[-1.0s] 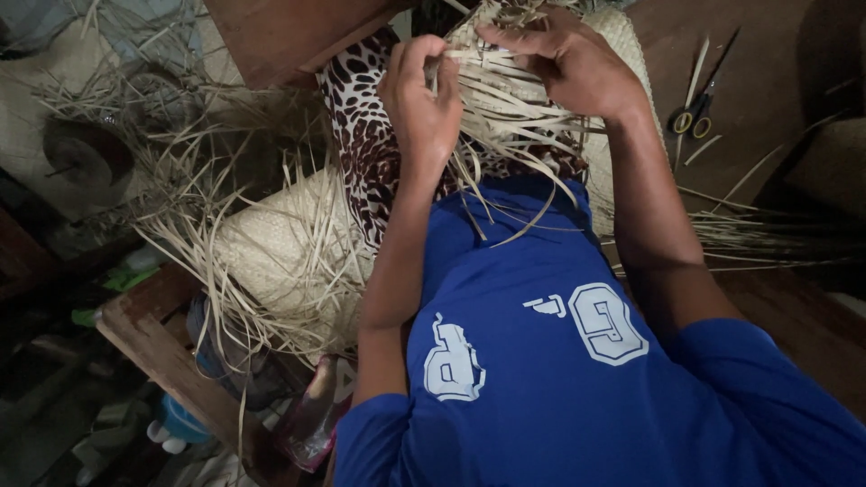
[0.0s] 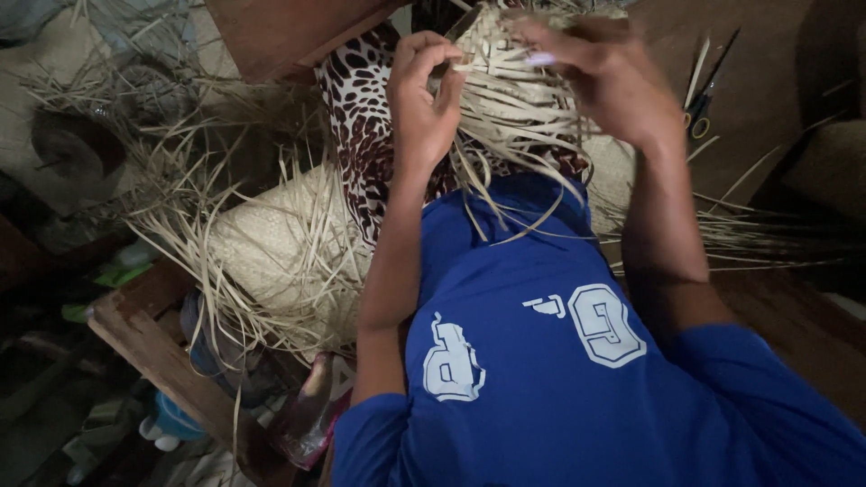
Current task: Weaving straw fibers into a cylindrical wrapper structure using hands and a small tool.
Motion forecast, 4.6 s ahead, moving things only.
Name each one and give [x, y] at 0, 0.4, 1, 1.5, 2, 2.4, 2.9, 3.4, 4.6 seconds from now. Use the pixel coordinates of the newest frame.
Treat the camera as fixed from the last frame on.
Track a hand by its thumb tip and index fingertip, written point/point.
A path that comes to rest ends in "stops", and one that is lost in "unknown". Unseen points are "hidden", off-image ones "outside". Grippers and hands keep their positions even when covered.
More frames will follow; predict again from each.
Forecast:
woven straw cylindrical wrapper: [507, 68] [518, 67] [524, 72] [520, 73] [531, 72] [528, 71] [526, 73] stops
small lilac weaving tool: [544, 60] [567, 115] [540, 96] [558, 72] [582, 68] [583, 74] [580, 78] [572, 85] [574, 112]
left hand: [460, 77]/[461, 55] [477, 85]/[478, 72] [482, 93]/[486, 61] [481, 98]/[482, 64] [511, 92]/[485, 37] [500, 80]/[486, 45] [487, 92]/[502, 55] [501, 62]/[498, 50] [508, 58]/[504, 60]
right hand: [559, 58]/[519, 24] [535, 124]/[542, 121] [528, 98]/[517, 66] [546, 84]/[548, 73] [570, 84]/[577, 70] [579, 93]/[575, 74] [573, 94]/[570, 78] [549, 109]/[570, 86] [552, 111]/[553, 90]

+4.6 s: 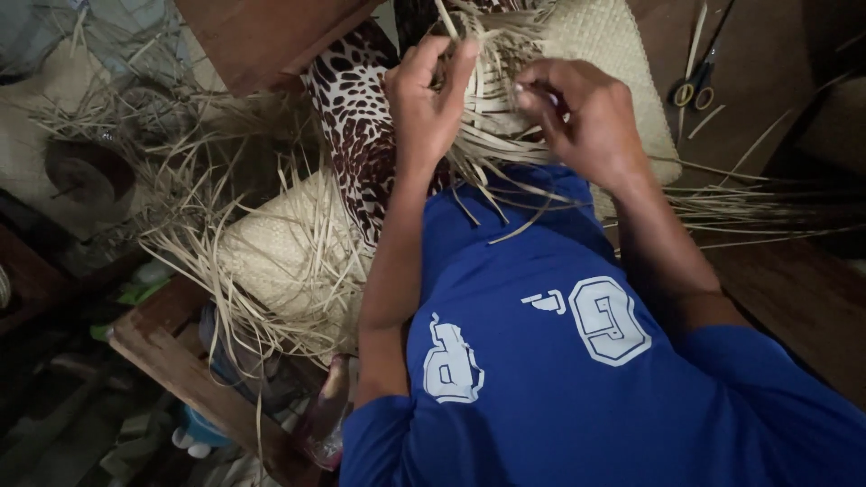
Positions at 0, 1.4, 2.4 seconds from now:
woven straw cylindrical wrapper: [492, 70] [492, 81] [441, 80]
left hand: [474, 50]/[472, 52] [486, 69]/[490, 69] [445, 70]/[434, 108]
right hand: [524, 100]/[523, 79] [521, 109]/[508, 89] [512, 83]/[472, 74]

